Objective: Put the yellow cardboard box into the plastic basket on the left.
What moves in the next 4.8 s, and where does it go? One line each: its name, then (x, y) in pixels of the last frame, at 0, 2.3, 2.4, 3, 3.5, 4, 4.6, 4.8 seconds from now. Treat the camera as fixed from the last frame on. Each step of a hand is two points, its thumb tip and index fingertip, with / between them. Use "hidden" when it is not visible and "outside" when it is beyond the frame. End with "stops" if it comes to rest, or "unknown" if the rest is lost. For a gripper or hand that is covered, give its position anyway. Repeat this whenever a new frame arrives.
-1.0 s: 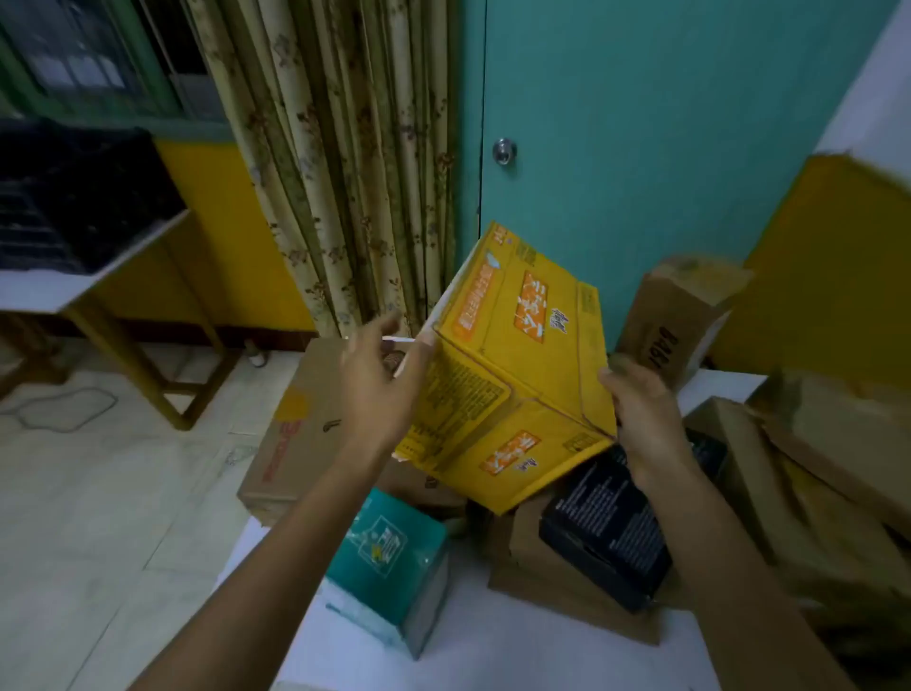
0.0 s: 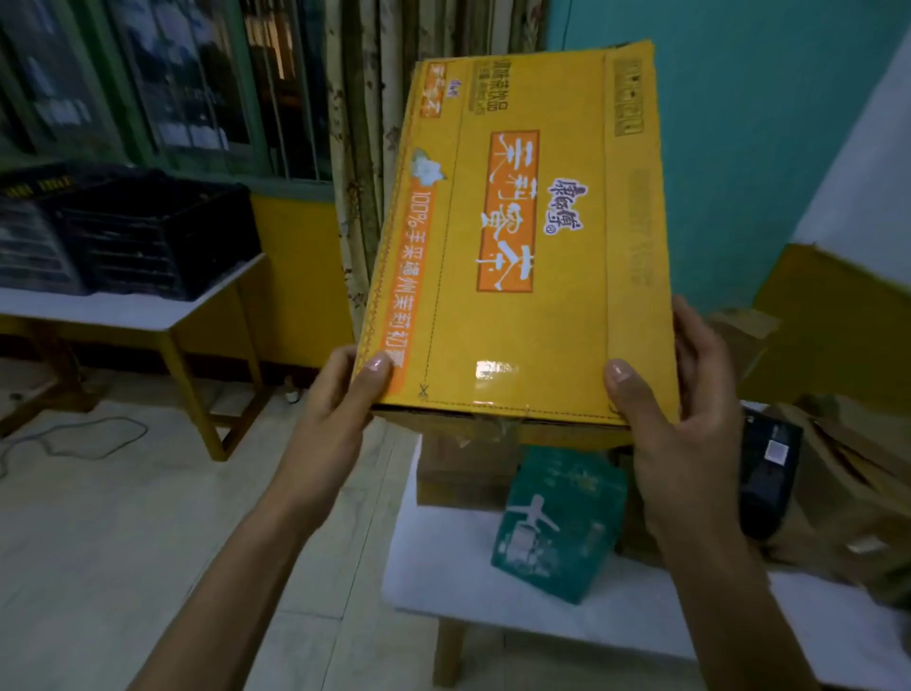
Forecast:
yellow cardboard box: (524, 242) (425, 616) (418, 592) (410, 491) (392, 497) (448, 584) (321, 485) (339, 444)
left hand: (385, 360)/(400, 352) (291, 557)/(301, 570) (284, 502)/(337, 524) (281, 549)/(284, 496) (268, 483)/(222, 398) (228, 488)/(246, 489) (32, 524)/(80, 521) (65, 555)/(112, 541)
right hand: (609, 362)/(678, 300) (512, 479)/(498, 472) (496, 487)/(496, 441) (500, 504)/(495, 426) (473, 460)/(486, 415) (457, 470)/(454, 445) (510, 579)/(488, 557) (487, 587)/(490, 503)

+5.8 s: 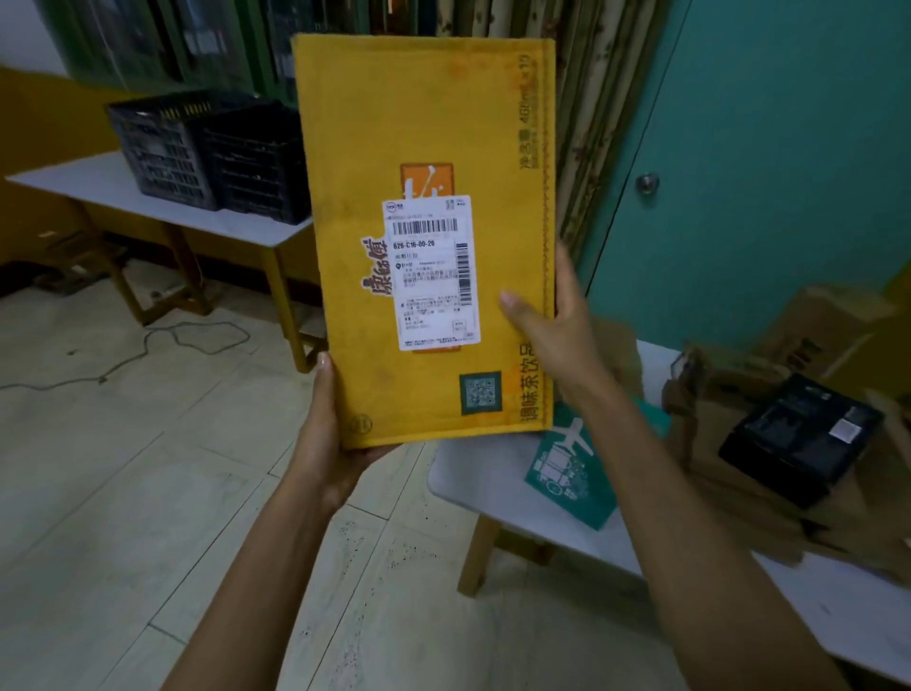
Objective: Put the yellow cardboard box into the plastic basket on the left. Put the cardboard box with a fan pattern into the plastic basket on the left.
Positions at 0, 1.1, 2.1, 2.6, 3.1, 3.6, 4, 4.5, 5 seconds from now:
yellow cardboard box: (431, 242) (170, 313) outside outside outside (106, 15) (146, 73) (157, 84) (140, 77)
left hand: (329, 353)/(367, 350) (154, 419)/(109, 390) outside outside (7, 24)/(0, 8) (102, 45)/(105, 40) (141, 91)/(150, 104) (156, 104)/(165, 110) (169, 96)/(186, 100)
right hand: (502, 291)/(542, 231) (268, 360)/(290, 321) (38, 223)/(71, 212) (19, 110)/(55, 92) (65, 47)/(102, 34) (139, 65)/(167, 56) (173, 103)/(197, 101) (184, 116)/(214, 114) (169, 102)/(189, 106)

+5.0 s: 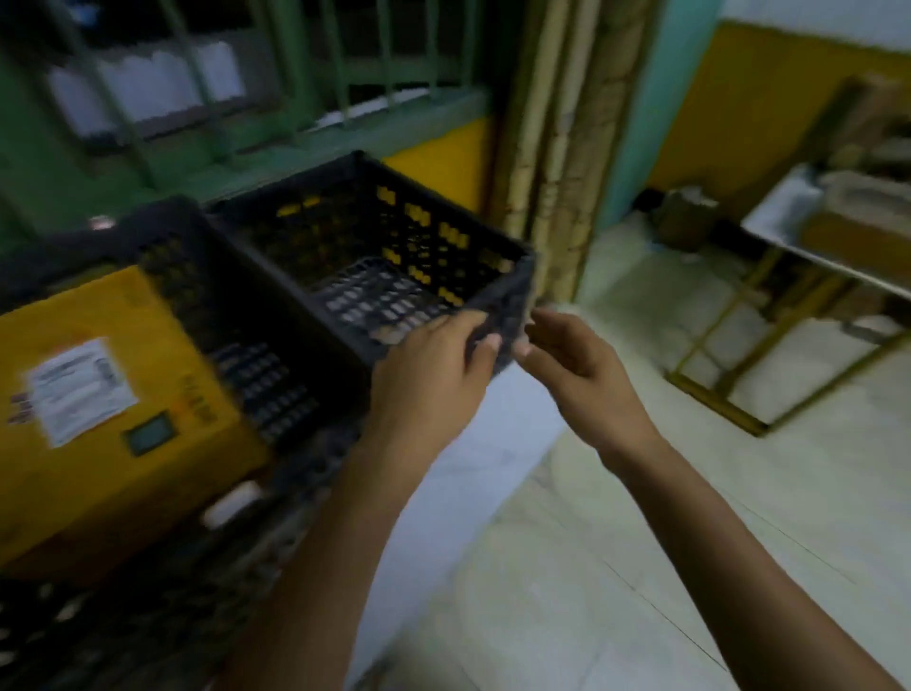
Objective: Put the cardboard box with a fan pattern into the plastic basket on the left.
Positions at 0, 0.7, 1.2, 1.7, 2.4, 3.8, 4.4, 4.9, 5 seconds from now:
brown cardboard box with fan pattern: (879, 224) (879, 224) (879, 224) (879, 224) (859, 209) (894, 125) outside outside outside
left hand: (494, 328)/(486, 306) outside outside outside/(899, 227) (816, 183)/(796, 196) (804, 140)/(808, 149) (894, 68)/(877, 61) (906, 56)/(890, 49) (903, 63)/(866, 60)
right hand: (511, 344)/(525, 309) outside outside outside outside outside outside outside outside

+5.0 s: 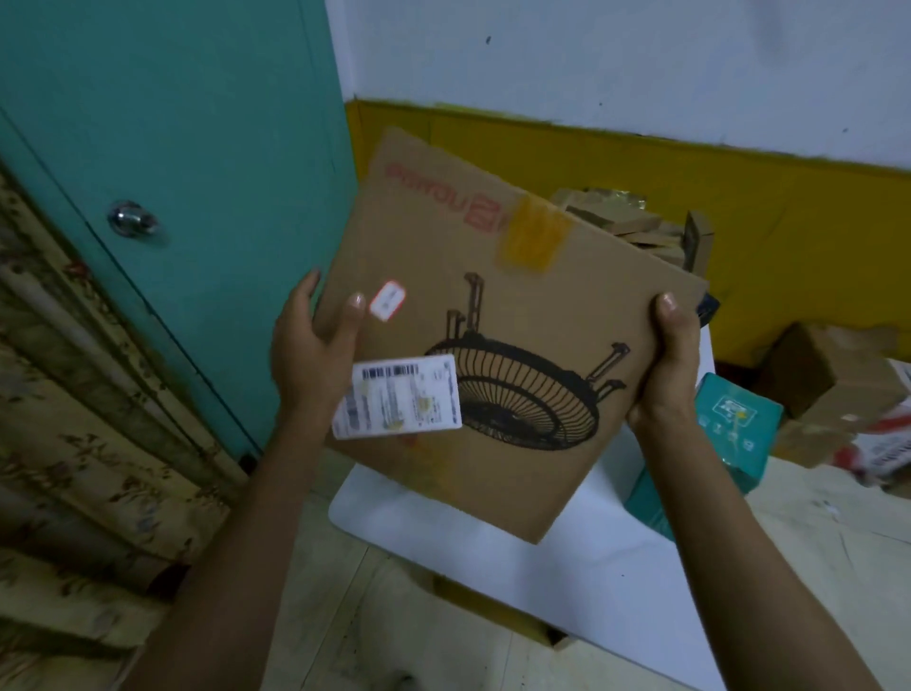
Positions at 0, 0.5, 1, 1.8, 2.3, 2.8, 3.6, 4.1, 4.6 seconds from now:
brown cardboard box with fan pattern: (498, 339) (424, 358) (394, 447) (364, 481) (273, 687) hidden hidden hidden hidden
left hand: (354, 295)/(315, 275) (339, 351)/(315, 286) (304, 358)/(337, 291) (198, 506)/(192, 507) outside unknown
right hand: (650, 296)/(646, 295) (579, 392)/(627, 399) (488, 406)/(481, 296) (467, 408)/(465, 356) (400, 560)/(389, 474) unknown

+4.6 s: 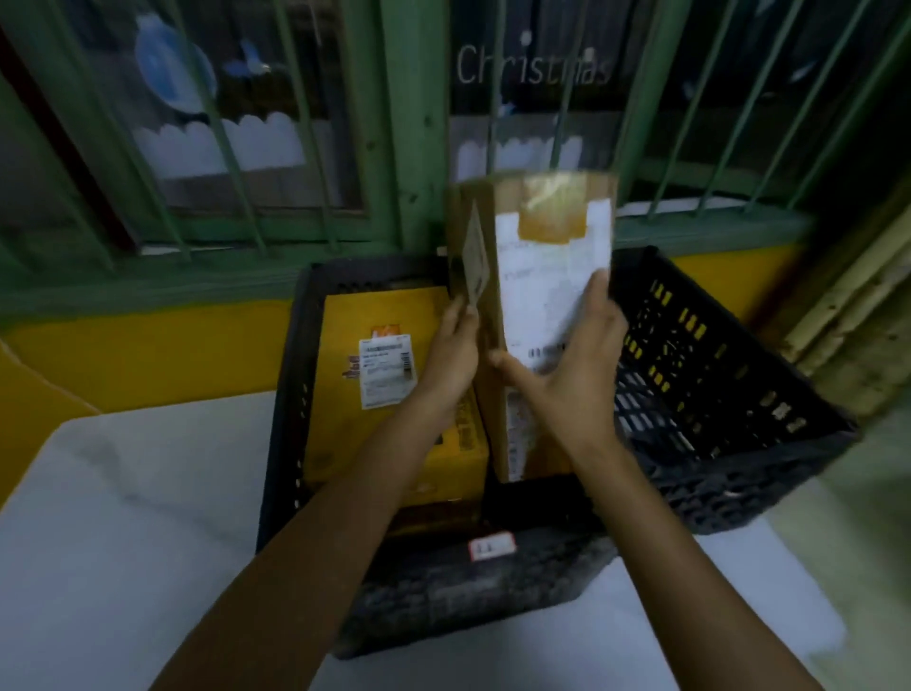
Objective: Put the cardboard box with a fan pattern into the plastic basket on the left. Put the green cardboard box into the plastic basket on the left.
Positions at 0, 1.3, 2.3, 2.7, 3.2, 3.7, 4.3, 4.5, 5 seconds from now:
left hand: (475, 293)/(472, 287) outside outside outside outside outside outside outside outside
right hand: (489, 349)/(597, 276) outside unknown

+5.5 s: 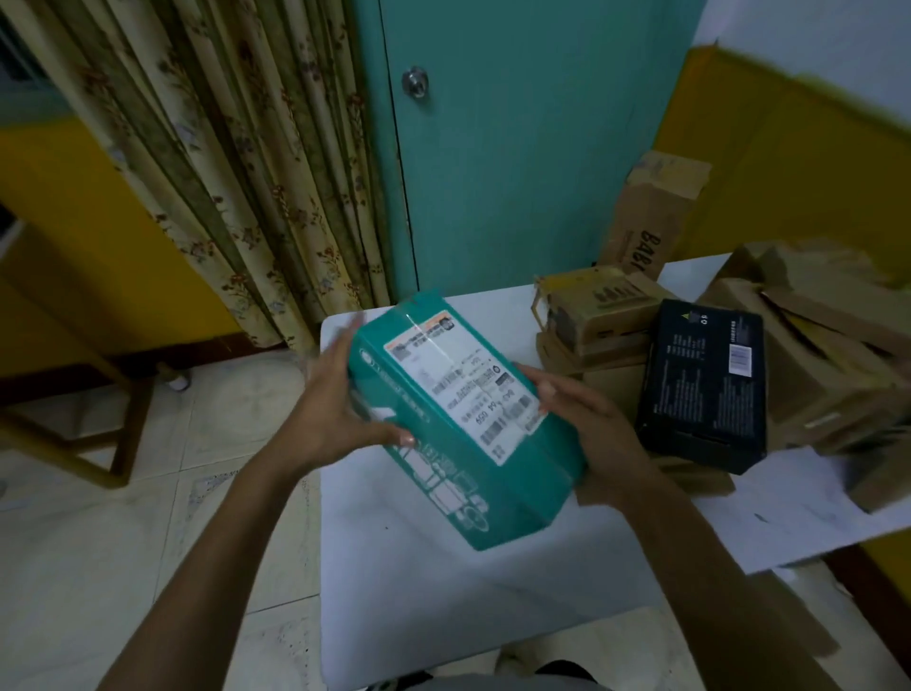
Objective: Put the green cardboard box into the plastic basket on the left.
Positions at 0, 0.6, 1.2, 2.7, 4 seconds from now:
green cardboard box with airplane print: (464, 420) (468, 432) (327, 439) outside outside
left hand: (419, 429)/(372, 315) (445, 462)/(375, 408) (365, 567)/(329, 549) outside outside
right hand: (536, 384)/(511, 366) (602, 317)/(579, 330) (376, 494)/(371, 428) outside outside

